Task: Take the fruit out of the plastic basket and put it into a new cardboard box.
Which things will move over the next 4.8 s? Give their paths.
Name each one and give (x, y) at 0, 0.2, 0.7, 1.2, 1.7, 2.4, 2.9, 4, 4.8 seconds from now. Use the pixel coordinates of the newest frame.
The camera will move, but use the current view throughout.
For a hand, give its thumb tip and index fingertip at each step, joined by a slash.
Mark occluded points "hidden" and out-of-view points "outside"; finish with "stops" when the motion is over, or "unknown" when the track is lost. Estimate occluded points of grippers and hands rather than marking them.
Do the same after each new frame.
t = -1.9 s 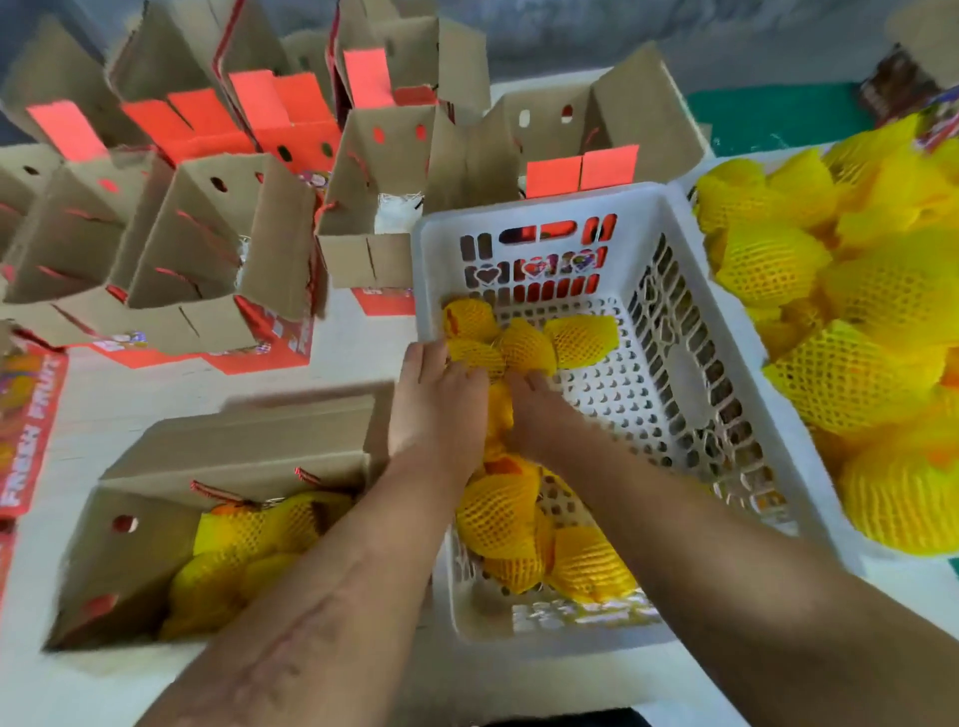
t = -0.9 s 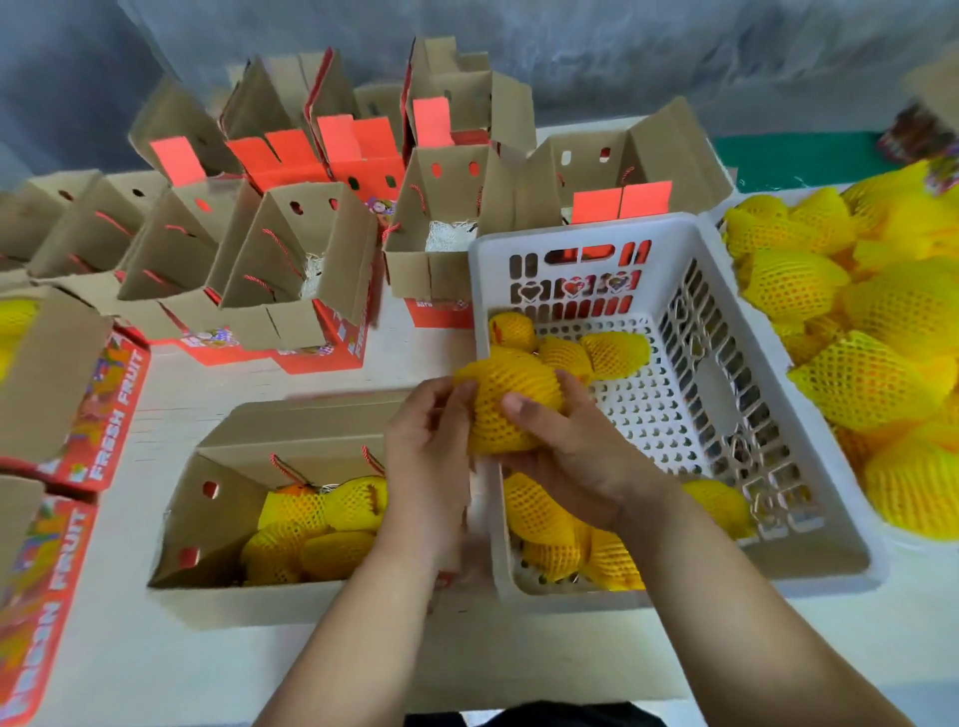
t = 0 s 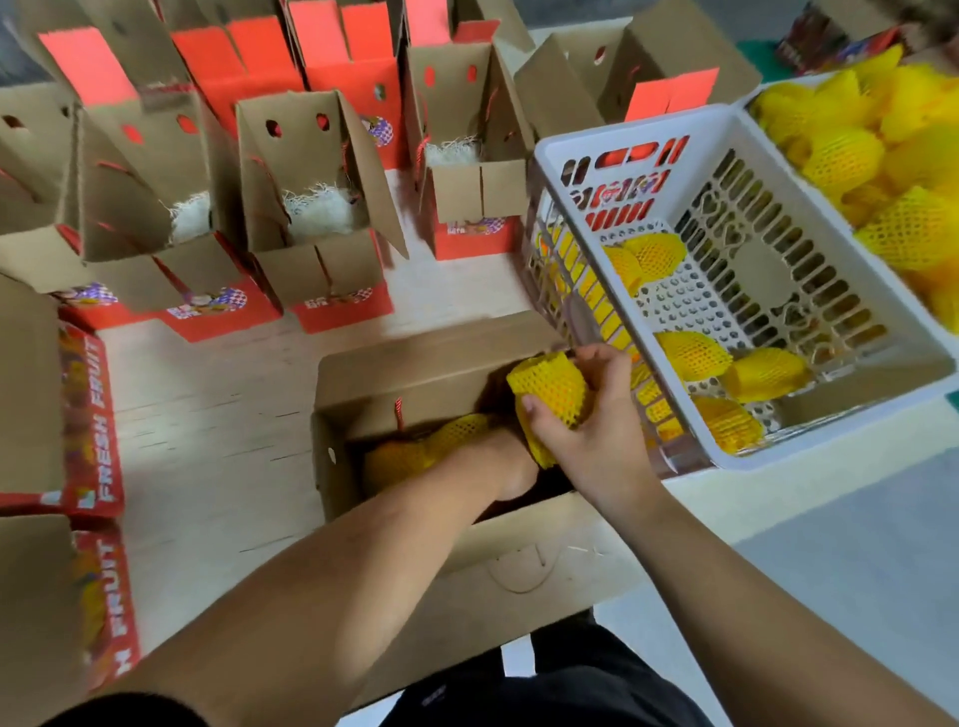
fruit in yellow foam net: (548, 397) (538, 399) (531, 419) (526, 435) hidden hidden hidden hidden hidden
fruit in yellow foam net: hidden hidden hidden hidden hidden (681, 349) (694, 274) (671, 229) (376, 405)
fruit in yellow foam net: (653, 255) (653, 255) (653, 255) (653, 255) (653, 255) (653, 255) (653, 255) (721, 231) (453, 384)
left hand: (531, 453)/(532, 437) (535, 450)/(525, 417) (501, 467)/(504, 463) (463, 450)/(482, 441) (495, 429)/(490, 448) (664, 320)/(656, 333) (744, 316)/(671, 229) (717, 248)/(650, 194) (399, 412)/(369, 376)
right hand: (526, 401)/(575, 356) (515, 412)/(551, 363) (514, 431)/(498, 412) (531, 456)/(523, 442) (511, 435)/(495, 429) (704, 365)/(692, 308) (704, 258)/(672, 249) (708, 243)/(710, 213) (448, 417)/(454, 353)

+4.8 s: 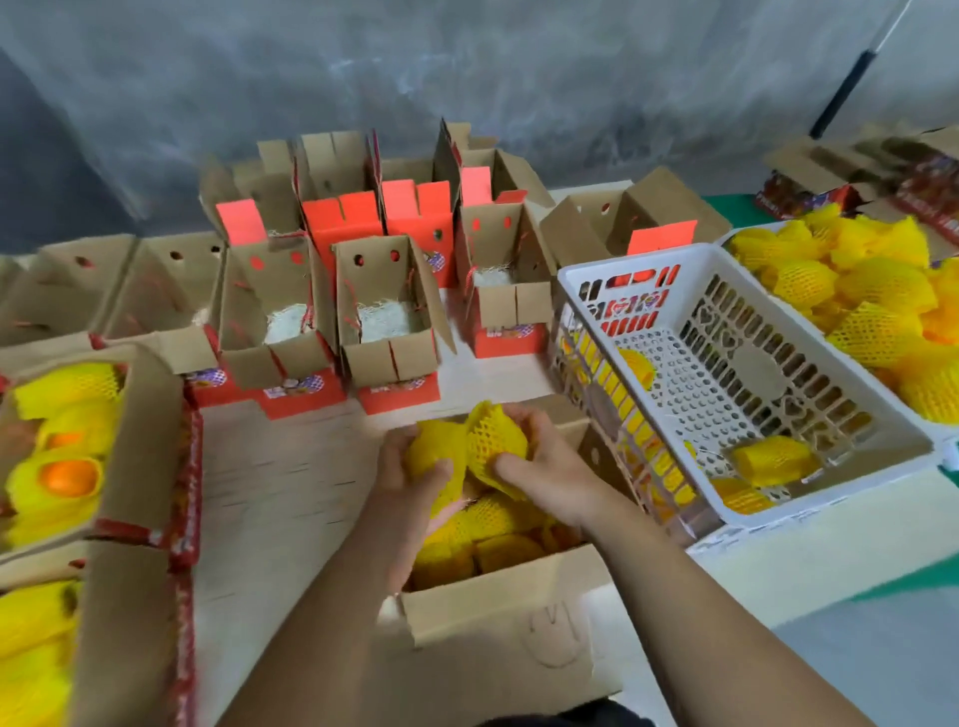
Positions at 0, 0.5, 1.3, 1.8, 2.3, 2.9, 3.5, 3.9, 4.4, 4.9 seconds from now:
fruit in yellow foam net: (436, 457) (458, 516) hidden hidden hidden hidden hidden hidden hidden hidden
fruit in yellow foam net: (496, 444) (483, 513) hidden hidden hidden hidden hidden hidden hidden hidden
fruit in yellow foam net: hidden hidden hidden hidden hidden (891, 246) (882, 275) (910, 266) (661, 337) (425, 455)
fruit in yellow foam net: hidden hidden hidden hidden hidden hidden outside outside (728, 347) (506, 462)
left hand: (455, 462)/(433, 433) (442, 503)/(454, 491) (530, 437)/(543, 437) (678, 340)/(697, 333) (809, 255)/(822, 250) (928, 250)/(857, 250) (936, 252)/(849, 270) (958, 231)/(882, 249) (679, 311)/(655, 310) (428, 441)/(436, 419)
right hand: (494, 465)/(498, 419) (486, 507)/(465, 473) (530, 451)/(518, 421) (693, 346)/(690, 306) (816, 259)/(822, 230) (881, 261)/(916, 212) outside outside (738, 295)/(713, 312) (500, 395)/(464, 429)

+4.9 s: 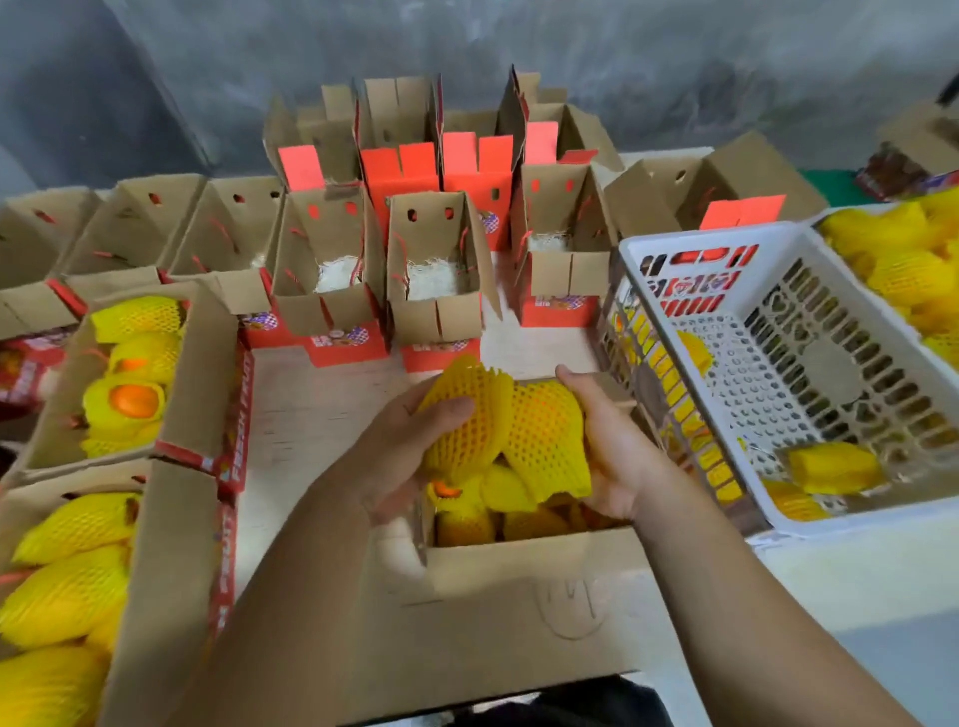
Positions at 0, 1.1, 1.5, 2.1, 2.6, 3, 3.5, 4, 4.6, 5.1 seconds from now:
fruit in yellow foam net: (465, 420) (464, 476) (468, 475) hidden hidden hidden hidden hidden hidden hidden
fruit in yellow foam net: (545, 436) (562, 459) (548, 477) hidden hidden hidden hidden hidden hidden hidden
fruit in yellow foam net: hidden hidden hidden hidden (732, 340) (682, 345) (744, 361) (741, 343) (675, 358) (533, 484)
fruit in yellow foam net: hidden hidden hidden hidden (716, 469) (716, 469) (716, 469) (695, 474) (737, 359) (586, 441)
left hand: (469, 406)/(479, 384) (501, 523)/(504, 504) (512, 516)/(499, 493) (609, 444)/(617, 445) (742, 383)/(728, 388) (712, 355)/(704, 362) (746, 383)/(732, 320) (756, 369)/(715, 317) (715, 386)/(661, 326) (549, 489)/(542, 458)
right hand: (548, 367)/(505, 398) (592, 474)/(559, 424) (556, 490)/(558, 459) (611, 454)/(599, 439) (757, 396)/(749, 370) (680, 368)/(681, 338) (733, 349)/(718, 344) (718, 498)/(663, 431) (709, 395)/(724, 327) (576, 485)/(578, 418)

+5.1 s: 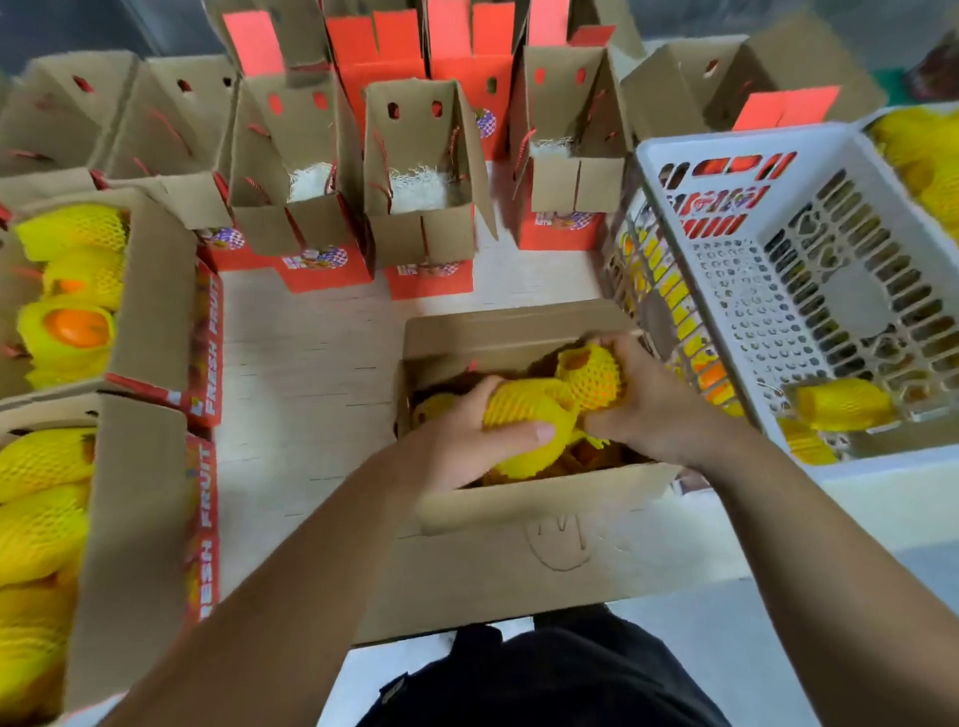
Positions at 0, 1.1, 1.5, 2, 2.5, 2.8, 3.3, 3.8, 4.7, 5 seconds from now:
fruit in yellow foam net: (529, 424) (474, 388) (544, 391) (594, 391) (597, 392) (603, 383) (592, 378) (632, 375) (637, 406) (588, 403)
fruit in yellow foam net: (589, 376) (568, 404) hidden hidden hidden hidden hidden hidden hidden hidden
left hand: (547, 430)/(540, 395) (481, 418)/(445, 371) (546, 345)/(547, 367) (497, 461)/(496, 423) (510, 461)/(478, 432) (546, 447)/(551, 418) (592, 429)/(578, 367) (664, 431)/(613, 350) (632, 453)/(589, 380) (599, 442)/(612, 450)
right hand: (575, 423)/(581, 350) (549, 453)/(529, 433) (545, 406)/(539, 356) (578, 426)/(610, 356) (574, 416)/(623, 364) (584, 403)/(621, 350) (589, 384)/(609, 358) (639, 418)/(619, 333) (637, 428)/(628, 375) (652, 447)/(641, 436)

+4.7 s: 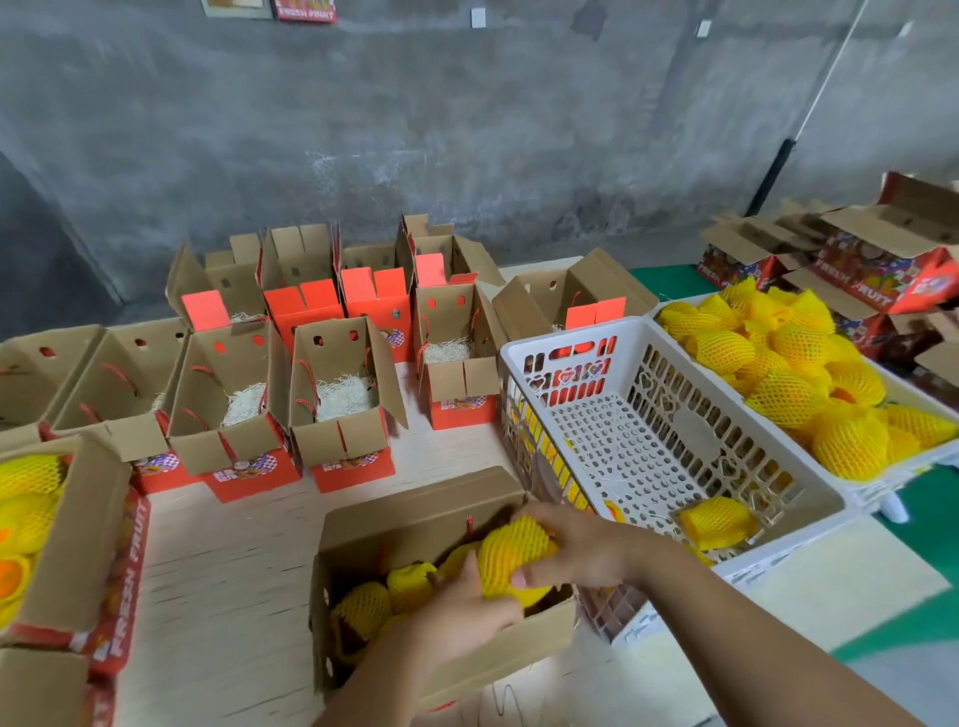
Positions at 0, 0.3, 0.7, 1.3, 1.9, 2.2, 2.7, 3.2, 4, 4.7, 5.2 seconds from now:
fruit in yellow foam net: (515, 558) (487, 563) hidden hidden hidden hidden hidden hidden hidden hidden hidden
fruit in yellow foam net: (718, 522) (718, 522) (718, 522) (713, 523) (646, 485) (642, 468) (635, 442) (620, 442) (387, 588) (377, 591) (377, 591)
fruit in yellow foam net: (689, 563) (689, 563) (689, 563) (689, 563) (689, 563) (689, 563) (692, 568) (692, 466) (431, 579) (440, 570) (440, 570)
left hand: (521, 603)/(488, 541) (502, 600)/(515, 606) (522, 539)/(532, 544) (635, 468)/(634, 476) (658, 476)/(620, 463) (665, 493)/(629, 431) (665, 462)/(625, 416) (646, 435)/(613, 422) (410, 599)/(389, 552) (564, 479)/(574, 475) (597, 484)/(614, 474)
right hand: (514, 577)/(506, 531) (550, 594)/(542, 585) (537, 536)/(529, 539) (712, 524)/(669, 474) (662, 502)/(642, 462) (656, 439)/(644, 483) (665, 557)/(655, 543) (674, 452)/(660, 462) (423, 584)/(449, 541) (580, 482)/(567, 459) (594, 548)/(576, 499)

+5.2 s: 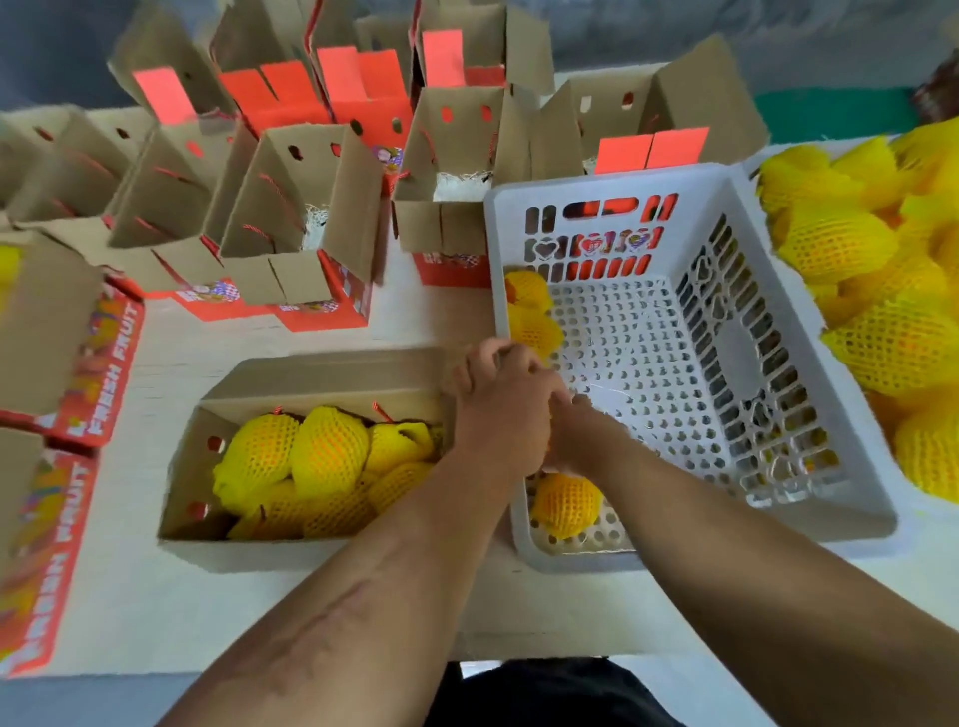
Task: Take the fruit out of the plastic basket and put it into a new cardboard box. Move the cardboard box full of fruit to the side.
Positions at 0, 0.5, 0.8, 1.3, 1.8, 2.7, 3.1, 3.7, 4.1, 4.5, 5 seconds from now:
open cardboard fruit box with red sides: (330, 462) (330, 462) (330, 462) (327, 471) (129, 457) (58, 451) stops
open cardboard fruit box with red sides: (300, 225) (300, 225) (300, 225) (300, 225) (300, 225) (300, 225) (300, 225) (278, 230) (321, 379) (285, 528) (233, 564)
fruit in yellow foam net: hidden (522, 377) (335, 407) outside stops
left hand: (536, 403)/(567, 395) (500, 406)/(497, 367) (382, 411)/(371, 380) (181, 461)/(174, 415) (31, 554)/outside (108, 393)/(131, 381) (204, 356)/(214, 341) (189, 421)/(207, 412) (175, 431)/(182, 392) (238, 521)/(216, 521) (336, 485)/(357, 486)
right hand: (538, 463)/(545, 403) (530, 373)/(552, 344) (389, 410)/(407, 364) (418, 509)/(463, 470) (158, 390)/(206, 345) (118, 381)/(120, 363) (278, 314)/(271, 260) (290, 295)/(295, 292) (402, 405)/(411, 397) (418, 459)/(430, 443) (418, 468)/(395, 448)

